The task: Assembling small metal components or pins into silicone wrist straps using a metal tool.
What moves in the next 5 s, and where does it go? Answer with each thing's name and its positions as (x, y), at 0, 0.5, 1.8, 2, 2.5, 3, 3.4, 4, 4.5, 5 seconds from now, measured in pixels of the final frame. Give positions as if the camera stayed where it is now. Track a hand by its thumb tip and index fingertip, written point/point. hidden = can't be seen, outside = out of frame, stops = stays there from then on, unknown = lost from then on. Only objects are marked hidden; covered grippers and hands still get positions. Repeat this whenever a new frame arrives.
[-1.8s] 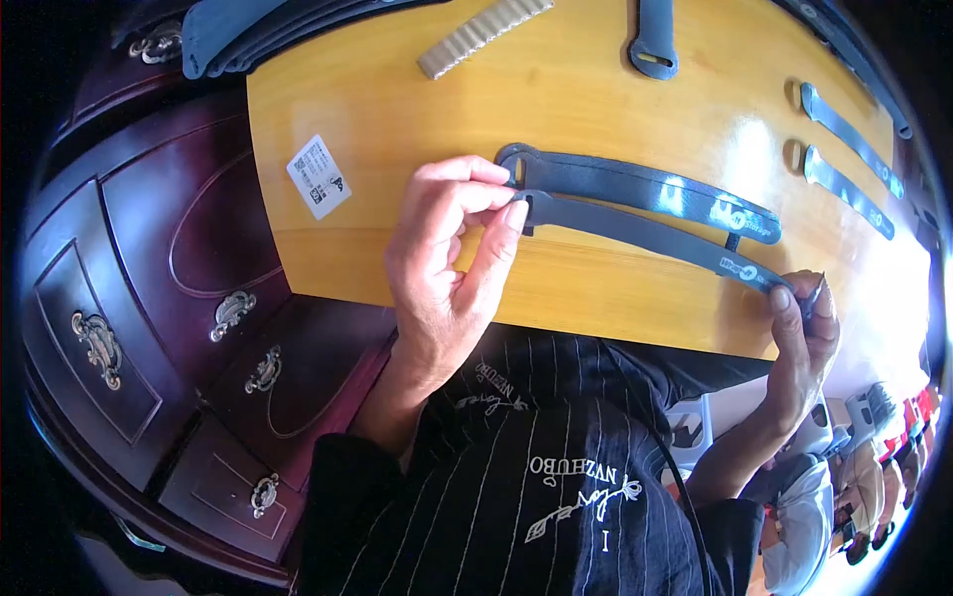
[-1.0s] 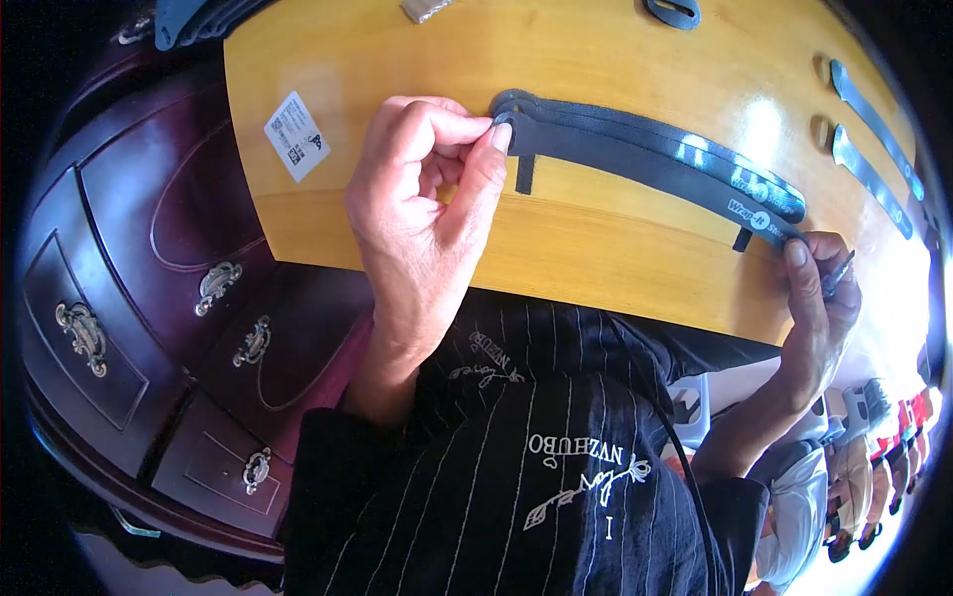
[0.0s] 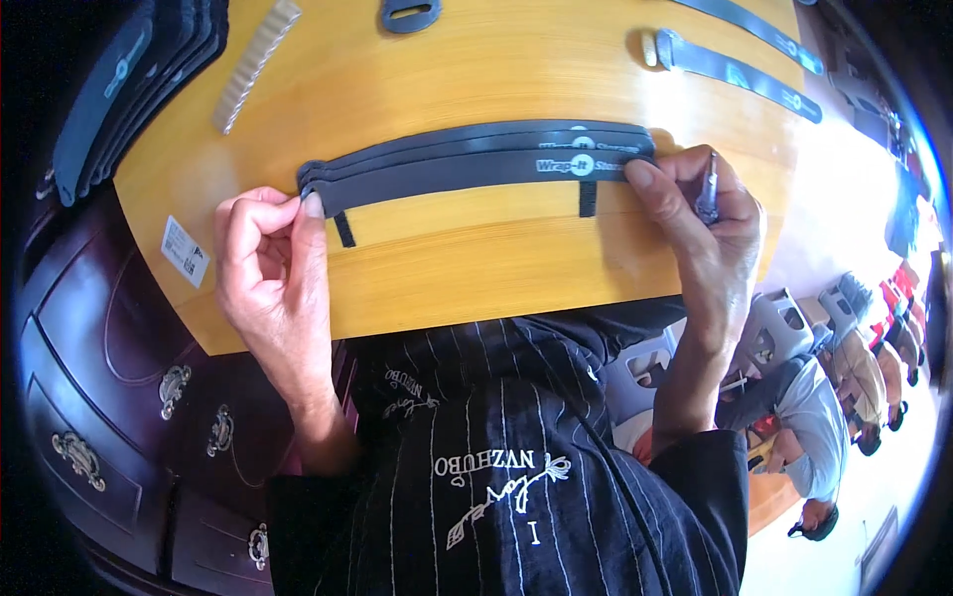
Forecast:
gray Wrap-It strap: (740, 74) (740, 74) (740, 74) (740, 74) (740, 74) (740, 74) (686, 181) (525, 259) (482, 198) (473, 176)
small metal pick tool: (709, 186) (702, 182) (697, 138) (711, 158) (521, 118) (756, 81) (737, 212) (706, 249) (728, 211) (727, 186)
left hand: (316, 206)/(300, 219) (320, 199)/(304, 214) (324, 198)/(314, 199) (295, 203)/(283, 198) (462, 221)/(459, 123) (469, 240)/(446, 119) (541, 277)/(553, 202) (356, 284)/(362, 242) (325, 236)/(314, 206) (326, 208)/(306, 201)
right hand: (637, 168)/(654, 188) (634, 164)/(650, 177) (637, 149)/(647, 134) (645, 149)/(663, 139) (497, 152)/(548, 126) (737, 78)/(749, 68) (713, 212)/(721, 192) (660, 254)/(663, 240) (673, 217)/(681, 218) (674, 182)/(674, 188)

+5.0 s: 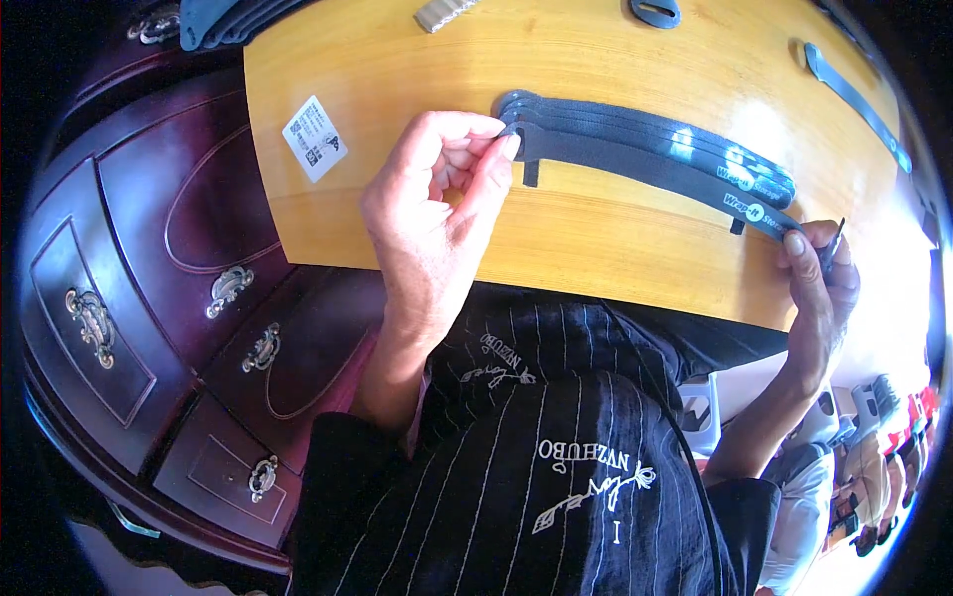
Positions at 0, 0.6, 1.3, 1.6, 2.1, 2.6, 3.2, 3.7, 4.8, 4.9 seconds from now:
gray Wrap-It strap: (862, 104) (862, 104) (862, 104) (862, 104) (862, 104) (862, 104) (862, 104) (818, 234) (664, 198) (662, 190)
small metal pick tool: (832, 249) (831, 251) (809, 226) (801, 217) (816, 216) (803, 225) (834, 135) (835, 272) (818, 274) (815, 266)
left hand: (510, 146)/(495, 131) (520, 141)/(504, 131) (501, 142)/(482, 126) (495, 138)/(475, 127) (503, 137)/(485, 131) (557, 144)/(545, 134) (606, 149)/(601, 143) (701, 260)/(708, 223) (518, 167)/(516, 133) (517, 164)/(509, 131)
right hand: (795, 233)/(791, 238) (787, 230)/(789, 234) (769, 209)/(778, 224) (760, 201)/(777, 216) (775, 204)/(781, 198) (763, 200)/(768, 207) (812, 124)/(817, 125) (808, 249)/(821, 236) (778, 268)/(783, 264) (777, 260)/(780, 254)

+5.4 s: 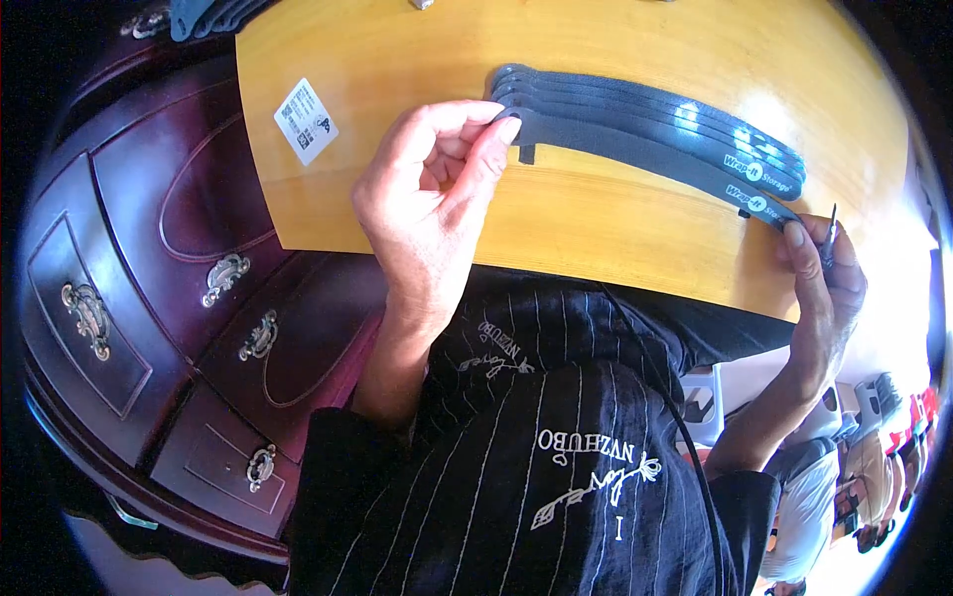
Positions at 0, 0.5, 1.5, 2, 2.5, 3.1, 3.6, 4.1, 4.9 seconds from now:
gray Wrap-It strap: (652, 156) (650, 154) (676, 155) (660, 153) (657, 150) (680, 150) stops
small metal pick tool: (829, 240) (830, 240) (820, 223) (816, 210) (826, 203) (794, 209) (759, 139) (589, 505) outside
left hand: (508, 130)/(492, 110) (508, 131)/(493, 114) (502, 126)/(475, 123) (495, 128)/(472, 125) (513, 118)/(488, 123) (499, 93)/(524, 104) (505, 77)/(538, 94) outside outside
right hand: (797, 229)/(790, 219) (796, 221)/(791, 218) (779, 199)/(789, 219) (777, 190)/(794, 202) (783, 191)/(792, 194) (753, 180)/(751, 200) (720, 129)/(711, 176) (570, 534)/(568, 504) outside

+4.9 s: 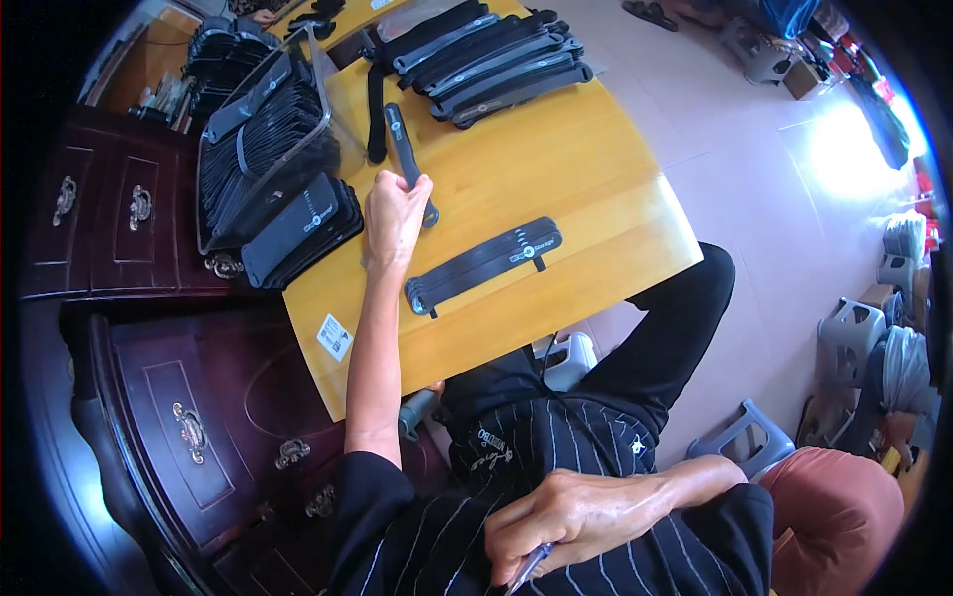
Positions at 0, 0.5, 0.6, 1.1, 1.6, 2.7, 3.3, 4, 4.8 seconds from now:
thin stack of gray straps: (408, 161) (443, 240) (434, 267) (476, 272) (473, 255) (478, 286) (496, 337) (451, 304) (457, 354)
small metal pick tool: (529, 568) (590, 468) (611, 346) (621, 259) (583, 274) (576, 272) (556, 260) (570, 301) (556, 312)
left hand: (428, 178)/(410, 196) (464, 262)/(465, 254) (475, 278)/(480, 267) (559, 294)/(555, 259) (526, 249)/(517, 223) (549, 266)/(527, 238) (542, 270)/(524, 249) (524, 290)/(507, 264) (534, 316)/(514, 288)
right hand: (519, 591)/(513, 575) (530, 522)/(516, 511) (547, 360)/(551, 364) (611, 269)/(589, 296) (602, 289)/(598, 277) (592, 292)/(585, 268) (581, 288)/(575, 257) (587, 320)/(586, 296) (581, 336)/(581, 315)

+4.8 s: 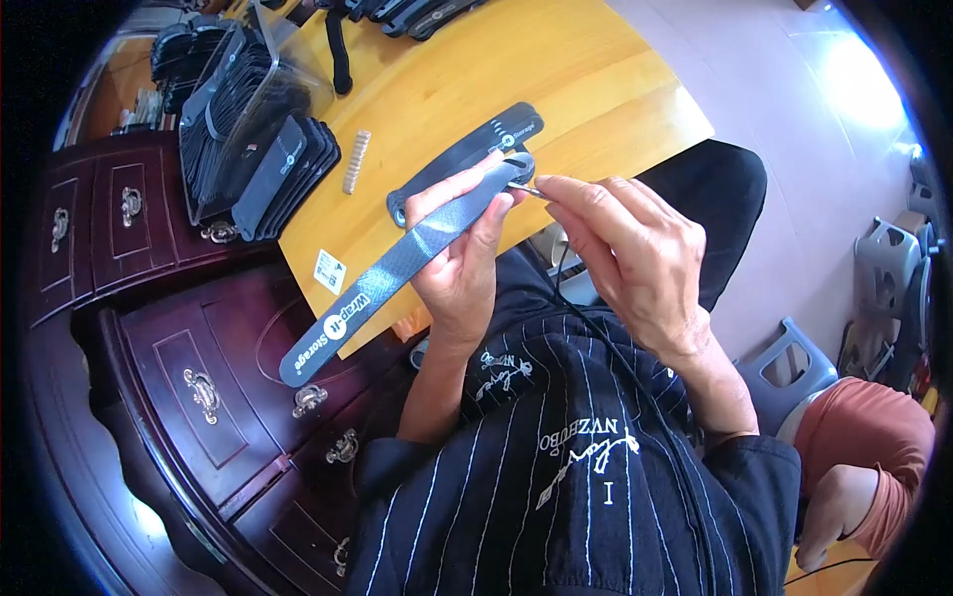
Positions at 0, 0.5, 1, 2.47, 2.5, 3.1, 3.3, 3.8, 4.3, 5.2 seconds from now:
thin stack of gray straps: (414, 250) (464, 276) (472, 225) (401, 140) (399, 148) (407, 79) (390, 109) (398, 161) (390, 150) (437, 118)
gray Wrap-It strap: hidden hidden hidden hidden hidden hidden hidden hidden (511, 140) (516, 164)
small metal pick tool: (530, 191) (528, 168) (497, 127) (527, 125) (529, 130) (570, 111) (554, 138) (554, 148) (519, 133) (556, 161)
left hand: (506, 199)/(474, 169) (510, 175)/(475, 157) (495, 142)/(474, 121) (512, 139)/(505, 121) (525, 144)/(522, 129) (555, 177)/(551, 184) (554, 154)/(548, 153) (554, 173)/(561, 184) (524, 180)/(537, 207) (495, 195)/(538, 192)
right hand: (567, 217)/(561, 190) (546, 188)/(543, 165) (514, 151)/(514, 134) (567, 151)/(551, 124) (573, 155)/(557, 128) (609, 138)/(595, 111) (598, 172)/(581, 141) (591, 165)/(583, 144) (545, 142)/(538, 124) (509, 190)/(526, 186)

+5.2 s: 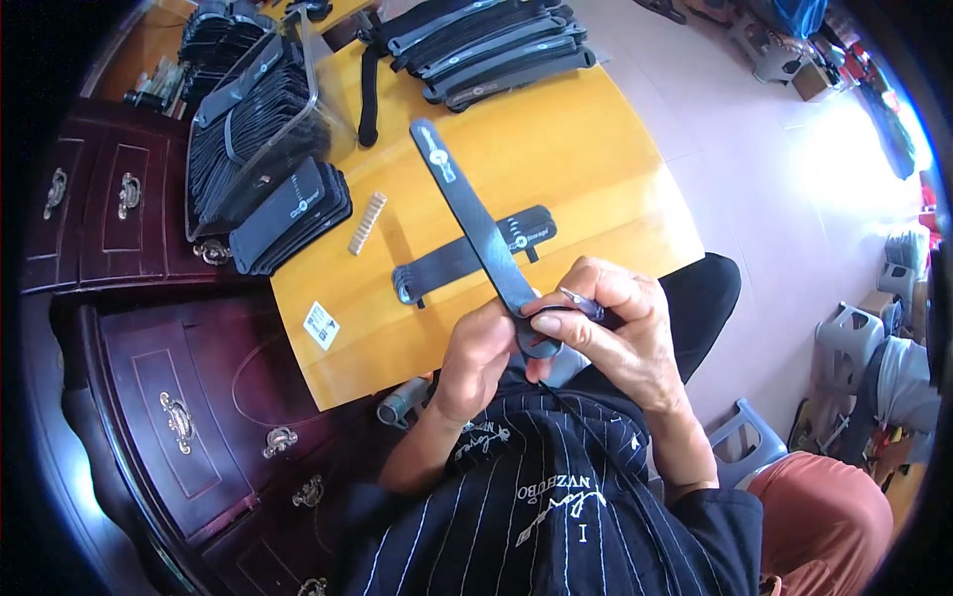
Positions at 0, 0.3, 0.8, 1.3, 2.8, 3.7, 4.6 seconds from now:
thin stack of gray straps: (479, 231) (497, 215) (497, 314) (443, 235) (387, 279) (400, 290) (413, 286)
gray Wrap-It strap: (554, 310) (565, 290) (737, 94) (620, 107) (557, 112) stops
small metal pick tool: (582, 302) (603, 279) (807, 113) (558, 128) hidden hidden (517, 292)
left hand: (520, 318)/(555, 316) (542, 306)/(566, 305) (492, 415)/(501, 433) (463, 319)/(508, 315) (479, 330)/(496, 287) (470, 301)/(472, 263) (483, 286)/(473, 247)
right hand: (539, 324)/(550, 318) (566, 304)/(563, 315) (786, 95)/(785, 109) (566, 137)/(578, 131) (820, 385)/(812, 369) (698, 318)/(675, 294) (538, 313)/(531, 285)

